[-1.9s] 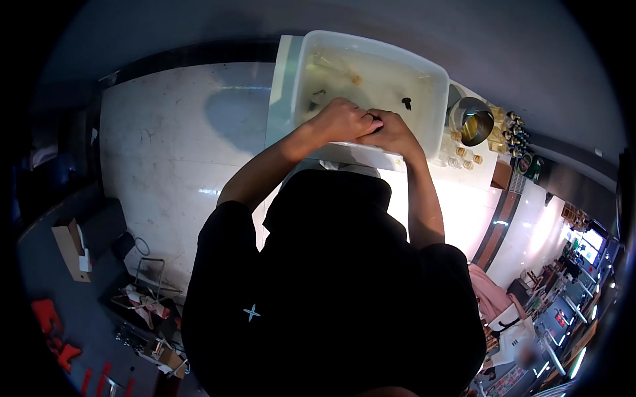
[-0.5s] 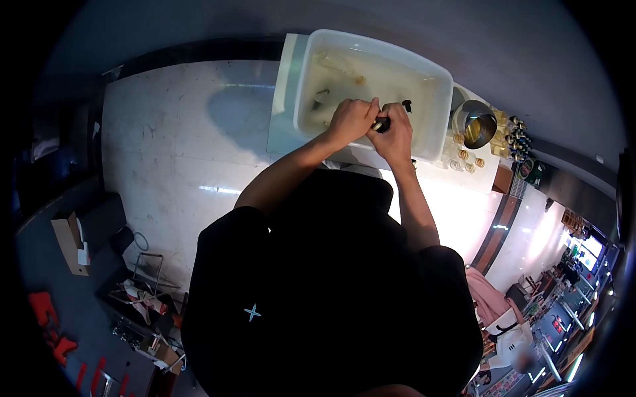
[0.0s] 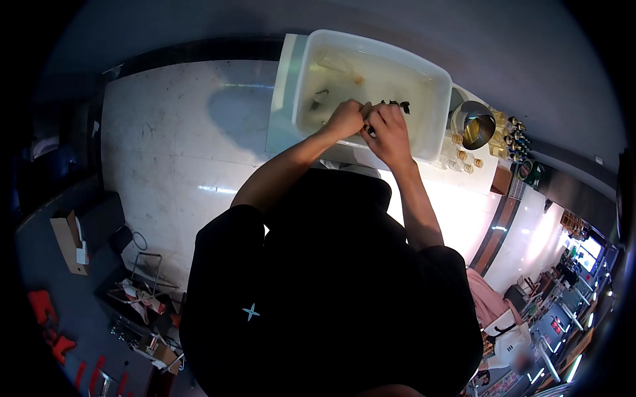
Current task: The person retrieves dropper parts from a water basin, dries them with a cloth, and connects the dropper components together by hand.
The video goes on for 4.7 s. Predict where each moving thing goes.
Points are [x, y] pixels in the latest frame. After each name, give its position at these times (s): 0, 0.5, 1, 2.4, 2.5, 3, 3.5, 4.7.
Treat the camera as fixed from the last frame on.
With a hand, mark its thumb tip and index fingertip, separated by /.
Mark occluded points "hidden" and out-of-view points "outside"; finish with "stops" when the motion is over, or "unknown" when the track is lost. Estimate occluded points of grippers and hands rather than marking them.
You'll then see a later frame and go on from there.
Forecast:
gold and black dropper spout: [367, 121] [363, 119] [370, 122] [363, 102] [364, 103] [369, 109] [366, 109] [354, 108]
dark gray cloth: [383, 111] [381, 111] [391, 121] [386, 125] [387, 127] [388, 134] [390, 131] [388, 137]
left hand: [373, 106]/[364, 119] [373, 103]/[360, 118] [380, 109]/[360, 110] [378, 110]/[377, 97] [379, 112]/[380, 99] [384, 117]/[386, 105] [382, 116]/[385, 105] [376, 118]/[378, 119]
right hand: [366, 129]/[372, 124] [366, 125]/[373, 125] [404, 106]/[405, 105] [393, 107]/[390, 100] [395, 108]/[389, 104] [391, 112]/[387, 113] [385, 114]/[385, 111] [379, 121]/[386, 120]

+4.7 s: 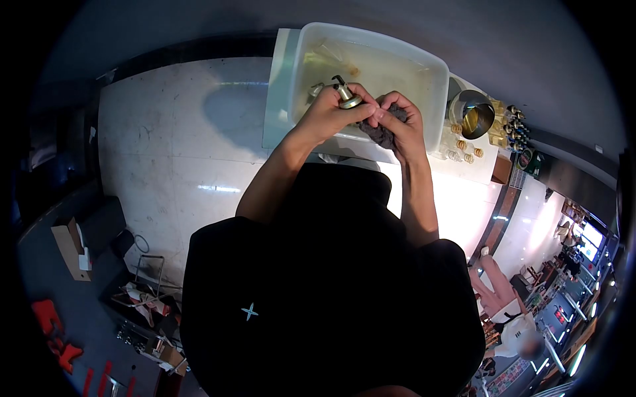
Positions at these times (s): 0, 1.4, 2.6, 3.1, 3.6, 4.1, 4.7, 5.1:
gold and black dropper spout: [349, 99] [356, 96] [349, 113] [361, 99] [361, 109] [355, 114] [351, 123] [338, 109]
dark gray cloth: [385, 127] [394, 115] [371, 115] [383, 110] [376, 115] [375, 119] [371, 123] [387, 130]
left hand: [372, 108]/[374, 109] [361, 105]/[358, 93] [361, 122]/[363, 123] [364, 102]/[359, 103] [359, 95]/[351, 121] [355, 98]/[340, 124] [356, 110]/[337, 131] [342, 96]/[329, 119]
right hand: [375, 112]/[382, 110] [368, 115]/[386, 95] [355, 116]/[356, 103] [372, 99]/[375, 90] [366, 102]/[366, 96] [362, 113]/[362, 99] [360, 119]/[358, 104] [404, 113]/[378, 96]

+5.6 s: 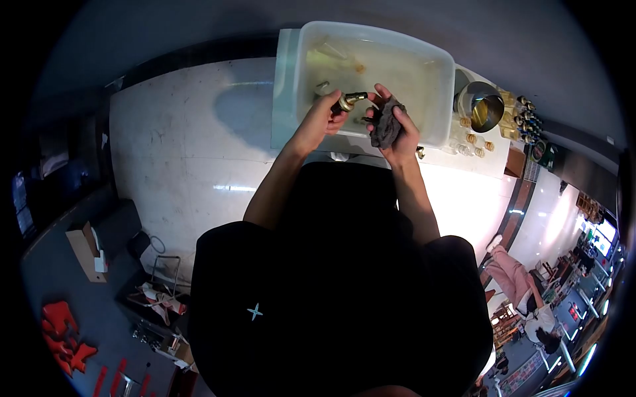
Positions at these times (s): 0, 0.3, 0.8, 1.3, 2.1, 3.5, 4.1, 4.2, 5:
gold and black dropper spout: [346, 102] [349, 103] [348, 113] [347, 115] hidden [347, 95] [355, 103] [355, 102] [337, 99]
dark gray cloth: [387, 124] [372, 119] [365, 128] [360, 128] [382, 119] [383, 110] [369, 124] [369, 123] [371, 107]
left hand: [337, 90]/[337, 115] [344, 95]/[349, 115] [346, 100]/[340, 124] [346, 103]/[338, 122] [353, 96]/[353, 109] [350, 93]/[344, 109] [346, 95]/[354, 103] [346, 95]/[353, 105] [355, 100]/[353, 101]
right hand: [396, 110]/[378, 87] [357, 108]/[358, 96] [354, 112]/[354, 106] [358, 120]/[351, 104] [358, 102]/[361, 94] [383, 96]/[384, 88] [365, 92]/[366, 88] [368, 91]/[367, 88] [385, 82]/[381, 85]

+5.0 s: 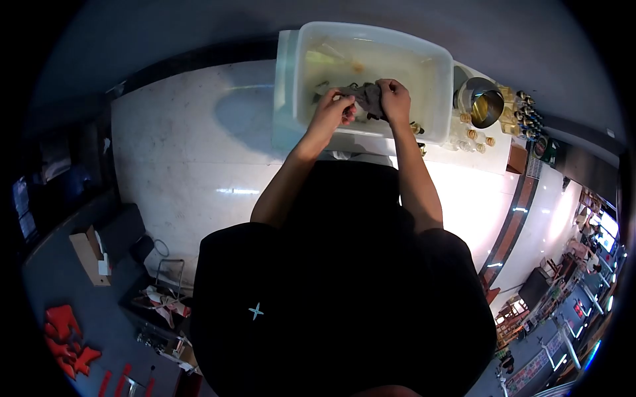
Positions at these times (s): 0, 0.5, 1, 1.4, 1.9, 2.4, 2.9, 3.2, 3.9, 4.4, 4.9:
gold and black dropper spout: [337, 97] [330, 82] [339, 91] [351, 97] [355, 94] [359, 100] [361, 99] [361, 101] stops
dark gray cloth: [368, 99] [371, 109] [374, 115] stops
left hand: [355, 98]/[352, 99] [340, 81]/[335, 87] [333, 84]/[335, 89] [343, 89]/[344, 92] [348, 91]/[347, 91] [354, 96]/[356, 94] [356, 98]/[360, 96] [356, 100]/[359, 97] [358, 106]/[359, 102] stops
right hand: [383, 80]/[380, 83] [376, 93]/[380, 93] [364, 88]/[370, 79] [353, 101]/[359, 91] [359, 100]/[364, 93] [365, 106]/[367, 94] [366, 105]/[366, 95] [366, 106]/[368, 96] [366, 111]/[366, 97] [367, 107]/[369, 93] [365, 111]/[365, 97]

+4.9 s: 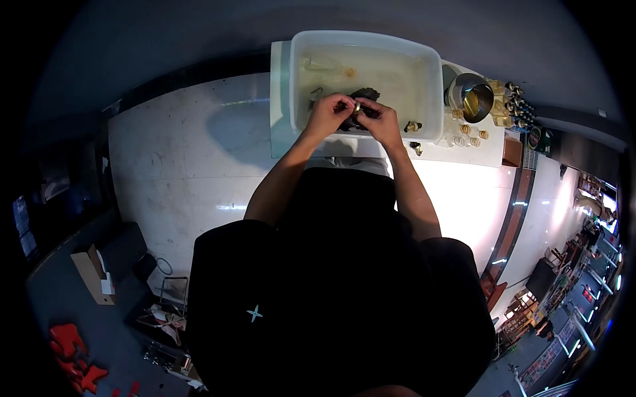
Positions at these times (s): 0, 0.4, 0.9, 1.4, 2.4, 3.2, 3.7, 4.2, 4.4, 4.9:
gold and black dropper spout: [358, 108] [356, 108] [357, 109] [357, 109] [349, 88] [356, 92] stops
left hand: [352, 110]/[352, 106] [351, 110]/[351, 107] [351, 110]/[351, 107] [351, 109]/[351, 107] [347, 94]/[348, 88] [354, 97]/[356, 88] stops
right hand: [360, 114]/[359, 101] [360, 114]/[359, 100] [360, 115]/[358, 101] [361, 111]/[358, 100] [355, 100]/[357, 95] stops

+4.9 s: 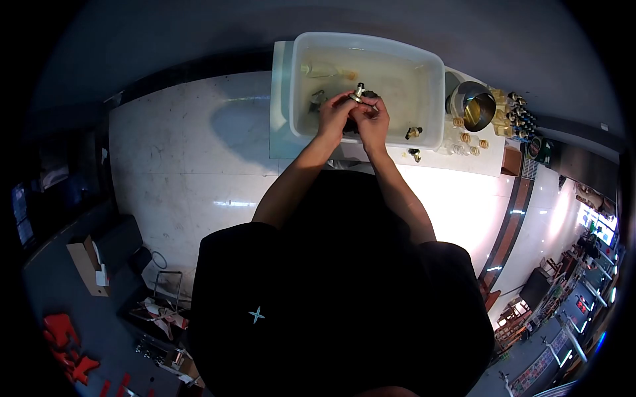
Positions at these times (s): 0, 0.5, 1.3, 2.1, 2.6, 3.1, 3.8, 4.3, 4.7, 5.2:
gold and black dropper spout: [357, 96] [356, 95] [354, 97] [352, 97] [352, 106] [345, 100] [352, 104] [353, 106] [353, 107] [356, 111]
left hand: [354, 102]/[355, 92] [352, 99]/[353, 93] [351, 100]/[351, 95] [344, 92]/[350, 94] [349, 98]/[348, 100] [340, 99]/[339, 95] [348, 105]/[350, 98] [349, 108]/[351, 101] [350, 109]/[353, 101] [351, 111]/[355, 105]
right hand: [353, 108]/[360, 101] [350, 106]/[358, 99] [351, 107]/[357, 100] [358, 107]/[359, 95] [352, 115]/[350, 99] [353, 108]/[356, 100] [357, 110]/[361, 104] [358, 113]/[360, 107] [359, 116]/[361, 110] [361, 120]/[362, 114]

